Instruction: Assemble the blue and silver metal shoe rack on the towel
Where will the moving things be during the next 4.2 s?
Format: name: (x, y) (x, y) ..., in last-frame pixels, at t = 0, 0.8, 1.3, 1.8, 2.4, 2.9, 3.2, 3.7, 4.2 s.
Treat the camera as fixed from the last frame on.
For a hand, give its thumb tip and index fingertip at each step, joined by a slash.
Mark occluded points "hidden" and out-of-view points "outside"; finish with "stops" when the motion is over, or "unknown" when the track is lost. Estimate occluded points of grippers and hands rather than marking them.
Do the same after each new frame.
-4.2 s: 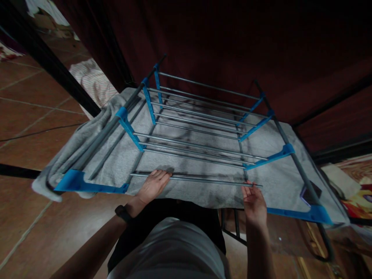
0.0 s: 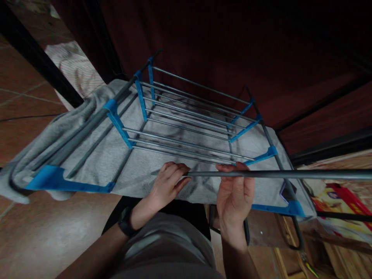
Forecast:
silver metal rod: (224, 174) (192, 171) (180, 170) (177, 180) (177, 181) (178, 179) (183, 178) (181, 180) (180, 183)
left hand: (189, 179)/(190, 172) (179, 187)/(190, 180) (179, 196)/(186, 196) (160, 185)/(170, 174) (161, 181)/(161, 180) (158, 182)/(159, 179) (158, 183)/(161, 177) (157, 181)/(160, 178) (157, 185)/(162, 181)

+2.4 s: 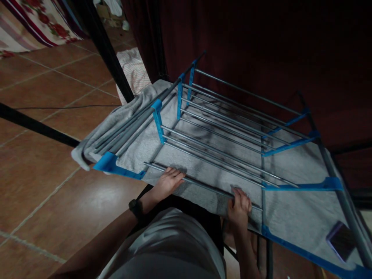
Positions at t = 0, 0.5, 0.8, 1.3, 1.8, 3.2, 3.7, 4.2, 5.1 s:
silver metal rod: (199, 184) (200, 182) (205, 182) (203, 185) (202, 187) (205, 186) (204, 188) (203, 186) (211, 185)
right hand: (232, 200)/(233, 190) (257, 205)/(259, 201) (258, 203)/(258, 203) (257, 208)/(259, 208) (259, 210)/(259, 211) unknown

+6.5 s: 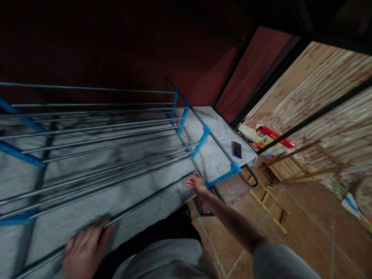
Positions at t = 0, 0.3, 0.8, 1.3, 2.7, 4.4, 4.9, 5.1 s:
silver metal rod: (146, 201) (145, 203) (143, 196) (141, 196) (137, 204) (143, 202) (151, 195) (145, 198)
left hand: (110, 232)/(110, 222) (111, 232)/(108, 225) (105, 231)/(102, 224) (103, 230)/(100, 224) (106, 227)/(109, 220) (107, 226)/(117, 209) (60, 244)/(64, 235) (60, 238)/(39, 239)

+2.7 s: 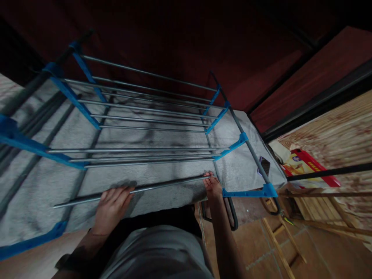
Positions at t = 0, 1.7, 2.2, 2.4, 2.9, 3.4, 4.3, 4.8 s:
silver metal rod: (158, 185) (163, 186) (171, 182) (166, 183) (161, 183) (163, 184) (158, 184) (158, 185)
left hand: (132, 195)/(134, 190) (132, 195)/(142, 183) (99, 195)/(103, 189) (101, 191)/(89, 185) (111, 190)/(107, 187) (129, 191)/(125, 187) stops

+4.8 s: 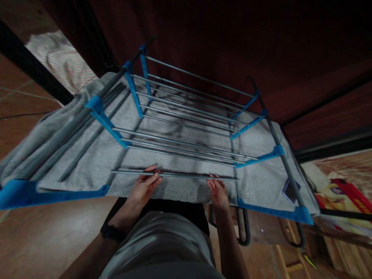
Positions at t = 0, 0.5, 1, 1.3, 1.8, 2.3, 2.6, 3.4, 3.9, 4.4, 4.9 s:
silver metal rod: (180, 175) (181, 176) (181, 175) (181, 174) (182, 175) (182, 176) (183, 179) (186, 178) stops
right hand: (215, 180)/(217, 179) (223, 177)/(221, 177) (225, 179)/(224, 179) (222, 178)/(222, 179) (219, 181)/(220, 179) (212, 180)/(211, 179) (213, 181)/(212, 180) (217, 181)/(216, 180) (220, 183)/(220, 182) stops

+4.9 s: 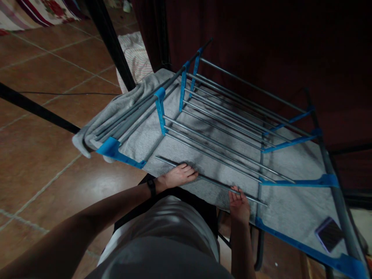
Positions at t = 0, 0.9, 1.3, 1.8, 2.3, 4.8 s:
left hand: (189, 176)/(198, 176) (188, 174)/(197, 172) (187, 173)/(193, 171) (188, 176)/(192, 172) (189, 175)/(191, 172) (188, 174)/(198, 173)
right hand: (241, 193)/(240, 192) (240, 193)/(239, 190) (244, 194)/(242, 192) (248, 196)/(246, 194) (250, 192)/(247, 194) (241, 197)/(239, 195)

